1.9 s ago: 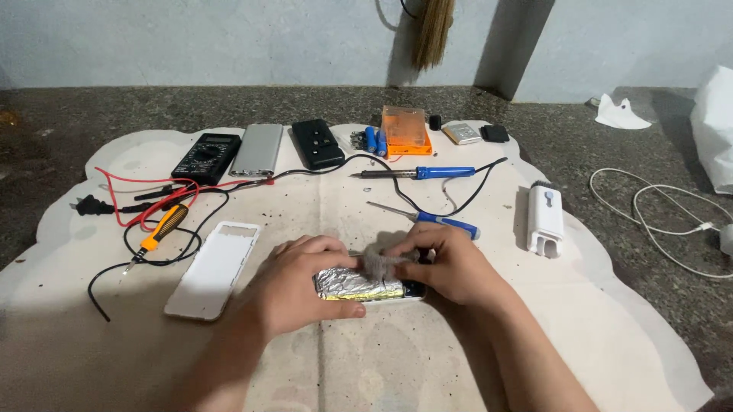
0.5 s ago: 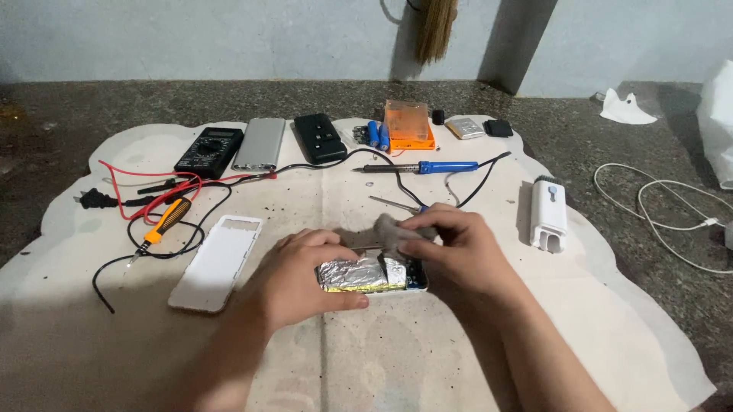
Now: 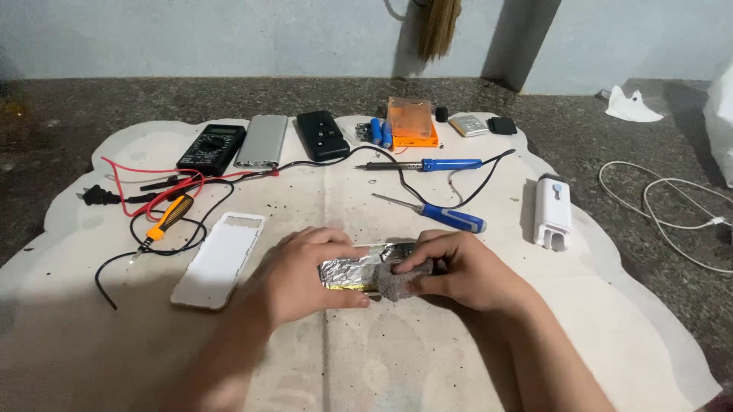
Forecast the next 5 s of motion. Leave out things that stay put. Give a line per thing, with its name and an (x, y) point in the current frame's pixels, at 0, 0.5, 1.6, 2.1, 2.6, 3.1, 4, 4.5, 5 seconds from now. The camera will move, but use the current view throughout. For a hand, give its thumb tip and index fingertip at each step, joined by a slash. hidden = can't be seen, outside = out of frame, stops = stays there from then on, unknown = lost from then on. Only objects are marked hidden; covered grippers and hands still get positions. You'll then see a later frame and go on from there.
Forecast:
crumpled gray cloth: (397, 280) (381, 257) (382, 253) (405, 268) (383, 254) (466, 185) (440, 188) stops
blue-handled screwdriver: (440, 214) (440, 214) (440, 214) (440, 214) (440, 214) (440, 214) (443, 213) (479, 196) (472, 220)
left hand: (363, 310)/(363, 259) (366, 308)/(358, 258) (363, 309)/(355, 257) (362, 307)/(361, 254) (364, 307)/(357, 257) (364, 284)/(364, 254) (344, 276)/(348, 271) (348, 271)/(360, 255) (348, 272)/(357, 242)
right hand: (405, 295)/(400, 275) (390, 265)/(390, 251) (390, 260)/(390, 246) (416, 284)/(410, 260) (389, 265)/(389, 248) (452, 190)/(469, 179) (447, 221)/(463, 209) (514, 171)/(511, 171) (495, 174)/(494, 186)

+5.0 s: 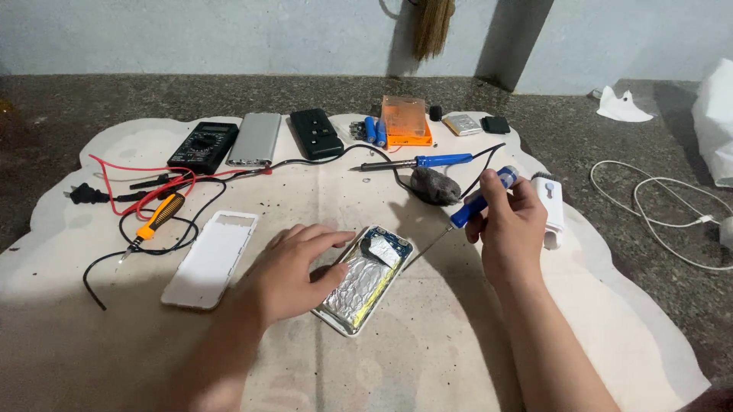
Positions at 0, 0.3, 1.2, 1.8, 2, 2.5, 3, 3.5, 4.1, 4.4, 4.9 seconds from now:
blue-handled screwdriver: (464, 214) (461, 215) (445, 210) (445, 209) (447, 209) (445, 207) (451, 209) (445, 211) (436, 205) stops
left hand: (341, 270)/(351, 240) (343, 271)/(349, 243) (338, 280)/(352, 236) (349, 287)/(355, 233) (347, 290)/(351, 236) (349, 285)/(351, 234) (356, 285)/(352, 243) (361, 292)/(345, 250) (364, 293)/(346, 249) (363, 293)/(345, 248) (367, 290)/(357, 223)
right hand: (488, 171)/(487, 183) (483, 174)/(486, 184) (454, 186)/(486, 154) (463, 184)/(491, 151) (472, 184)/(496, 156) (464, 185)/(489, 154) (475, 184)/(501, 160) (463, 189)/(495, 159) (445, 194)/(481, 146) (458, 191)/(488, 149) (452, 192)/(482, 147)

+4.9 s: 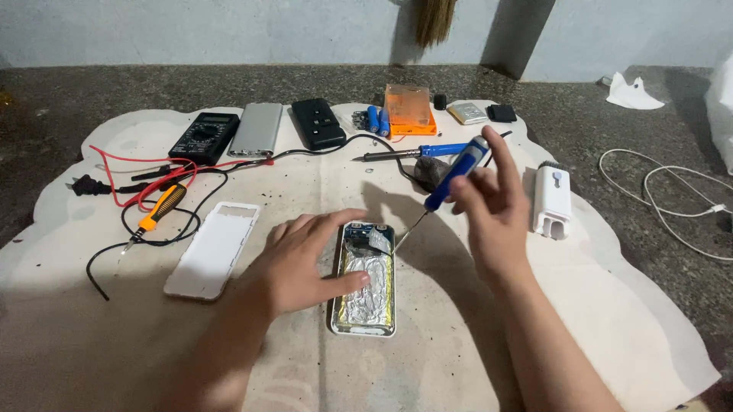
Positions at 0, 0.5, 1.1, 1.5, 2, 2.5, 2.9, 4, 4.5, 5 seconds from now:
blue-handled screwdriver: (440, 193) (439, 193) (449, 199) (450, 199) (450, 198) (450, 198) (453, 200) (443, 202) stops
left hand: (369, 281)/(360, 213) (370, 277)/(370, 221) (362, 279)/(364, 246) (361, 282)/(359, 247) (360, 279)/(363, 251) (358, 279)/(365, 259) (360, 282)/(366, 254) (362, 282)/(357, 257) stops
right hand: (457, 180)/(488, 134) (447, 183)/(489, 130) (474, 169)/(501, 140) (471, 167)/(500, 142) (467, 173)/(501, 144) (466, 174)/(502, 143) (477, 172)/(504, 149) (452, 183)/(495, 144) (484, 170)/(502, 151) (470, 176)/(501, 146)

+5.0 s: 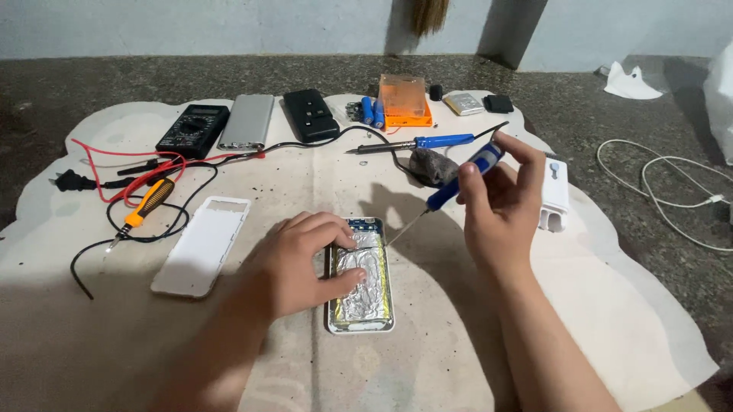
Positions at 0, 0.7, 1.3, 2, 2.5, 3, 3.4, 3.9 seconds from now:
blue-handled screwdriver: (443, 195) (434, 187) (445, 192) (433, 187) (425, 207) (442, 196) (439, 206) (402, 208)
right hand: (466, 166)/(497, 134) (427, 186)/(483, 123) (455, 174)/(497, 138) (413, 189)/(483, 119) (420, 185)/(445, 144) (453, 171)/(491, 133) (469, 169)/(489, 141) (394, 203)/(420, 141)

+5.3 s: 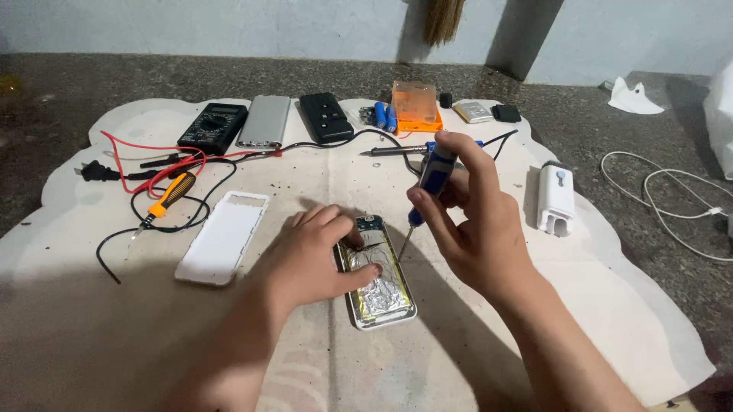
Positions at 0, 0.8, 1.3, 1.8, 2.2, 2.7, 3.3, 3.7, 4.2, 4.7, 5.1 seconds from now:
blue-handled screwdriver: (421, 204) (416, 208) (443, 208) (458, 215) (450, 211) (444, 215) (463, 219) (463, 217) (461, 215) (460, 212) (455, 209)
right hand: (417, 197)/(441, 141) (406, 207)/(427, 146) (446, 196)/(485, 150) (468, 198)/(506, 167) (456, 195)/(496, 155) (450, 198)/(503, 149) (482, 195)/(521, 168) (482, 193)/(522, 168) (480, 194)/(518, 165) (475, 193)/(511, 160) (454, 201)/(513, 153)

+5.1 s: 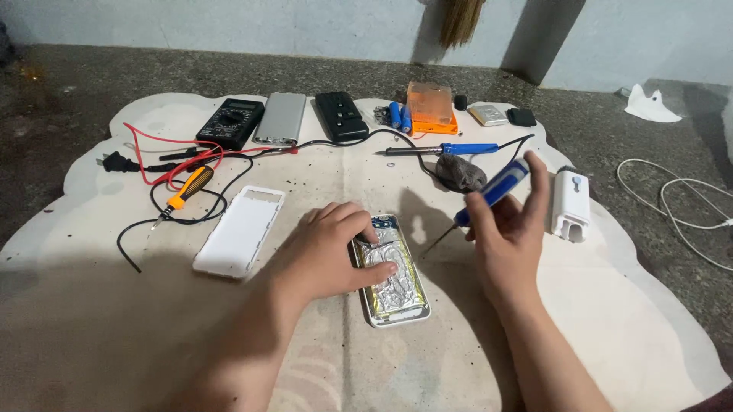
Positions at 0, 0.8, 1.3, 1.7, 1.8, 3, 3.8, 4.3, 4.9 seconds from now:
blue-handled screwdriver: (472, 211) (471, 209) (468, 207) (471, 210) (476, 212) (468, 224) (469, 228) (471, 238) (489, 241)
right hand: (471, 202)/(533, 157) (480, 195)/(529, 154) (469, 195)/(523, 151) (475, 195)/(527, 159) (481, 195)/(537, 160) (464, 206)/(518, 154) (467, 212)/(511, 159) (468, 222)/(519, 171) (488, 228)/(539, 186)

